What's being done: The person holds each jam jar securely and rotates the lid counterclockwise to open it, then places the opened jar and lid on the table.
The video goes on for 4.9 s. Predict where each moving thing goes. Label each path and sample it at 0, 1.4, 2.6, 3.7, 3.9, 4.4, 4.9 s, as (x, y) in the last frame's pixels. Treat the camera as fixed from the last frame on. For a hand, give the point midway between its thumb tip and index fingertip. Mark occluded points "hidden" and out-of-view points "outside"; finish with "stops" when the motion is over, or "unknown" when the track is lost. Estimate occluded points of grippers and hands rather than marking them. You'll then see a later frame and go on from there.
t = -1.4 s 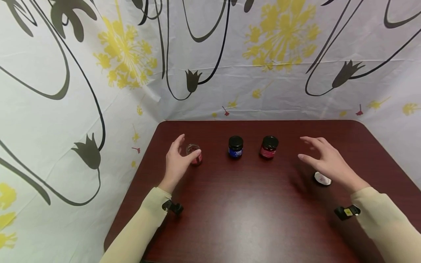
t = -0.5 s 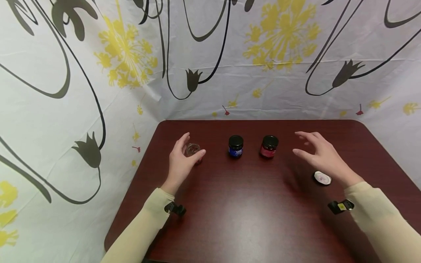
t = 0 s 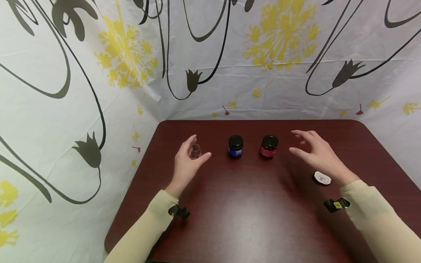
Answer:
left hand: (207, 145) (223, 149) (230, 144) (233, 142) (235, 143) (238, 144) (240, 147)
right hand: (294, 141) (281, 138) (272, 136) (265, 136) (264, 136) stops

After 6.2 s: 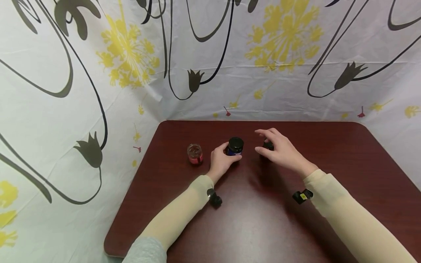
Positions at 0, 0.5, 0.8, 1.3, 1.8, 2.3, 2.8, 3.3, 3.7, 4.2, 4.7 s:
small jam jar with blue label: (235, 150) (233, 151) (232, 152) (233, 152) (234, 153) (235, 154) (236, 156) (237, 157) (238, 158) (240, 160) (242, 163)
black jar lid with white inside: (236, 142) (235, 143) (235, 145) (238, 146) (240, 147) (242, 149) (243, 151) (245, 152) (246, 153) (249, 155) (251, 157)
left hand: (240, 148) (238, 149) (237, 151) (240, 152) (241, 154) (243, 155) (244, 157) (245, 159) (246, 160) (249, 162) (252, 166)
right hand: (259, 140) (258, 141) (257, 141) (256, 142) (254, 143) (252, 143) (249, 148) (247, 149) (248, 148) (250, 151) (252, 152)

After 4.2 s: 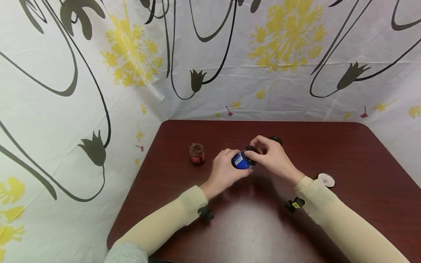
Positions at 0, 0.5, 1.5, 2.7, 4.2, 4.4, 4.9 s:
small jam jar with blue label: (242, 160) (244, 163) (244, 168) (246, 171) (243, 171) stops
black jar lid with white inside: (251, 155) (253, 157) (253, 161) (256, 165) stops
left hand: (251, 162) (254, 165) (254, 170) (258, 173) (253, 175) stops
right hand: (253, 150) (254, 152) (254, 157) (257, 161) stops

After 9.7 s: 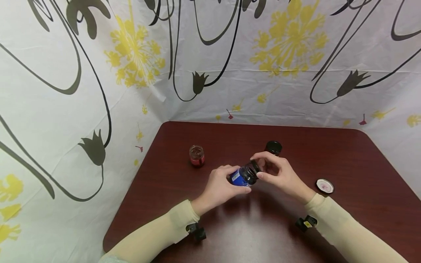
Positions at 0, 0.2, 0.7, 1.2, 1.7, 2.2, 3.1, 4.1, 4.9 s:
small jam jar with blue label: (242, 177) (242, 176) (242, 175) (239, 173) (236, 170) (232, 168) (224, 162) (221, 159) (221, 157)
black jar lid with white inside: (255, 169) (256, 168) (259, 168) (261, 169) (263, 171) (267, 172) (273, 175) (280, 181) (284, 185)
left hand: (252, 179) (252, 179) (250, 178) (247, 176) (243, 173) (238, 170) (230, 163) (227, 160) (227, 158)
right hand: (259, 167) (260, 167) (262, 167) (264, 168) (267, 171) (271, 172) (278, 176) (286, 182) (291, 187)

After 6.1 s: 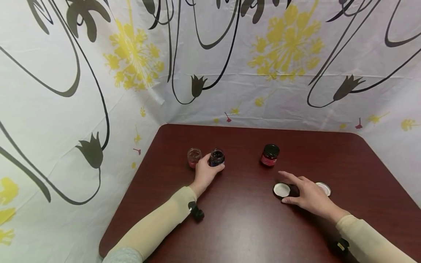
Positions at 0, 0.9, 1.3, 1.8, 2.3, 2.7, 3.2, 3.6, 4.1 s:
left hand: (223, 159) (222, 161) (221, 164) (219, 164) (218, 164) (218, 165) (228, 168) (240, 168) (248, 162)
right hand: (285, 187) (285, 188) (286, 185) (289, 179) (294, 175) (298, 172) (301, 168) (300, 164) (300, 160)

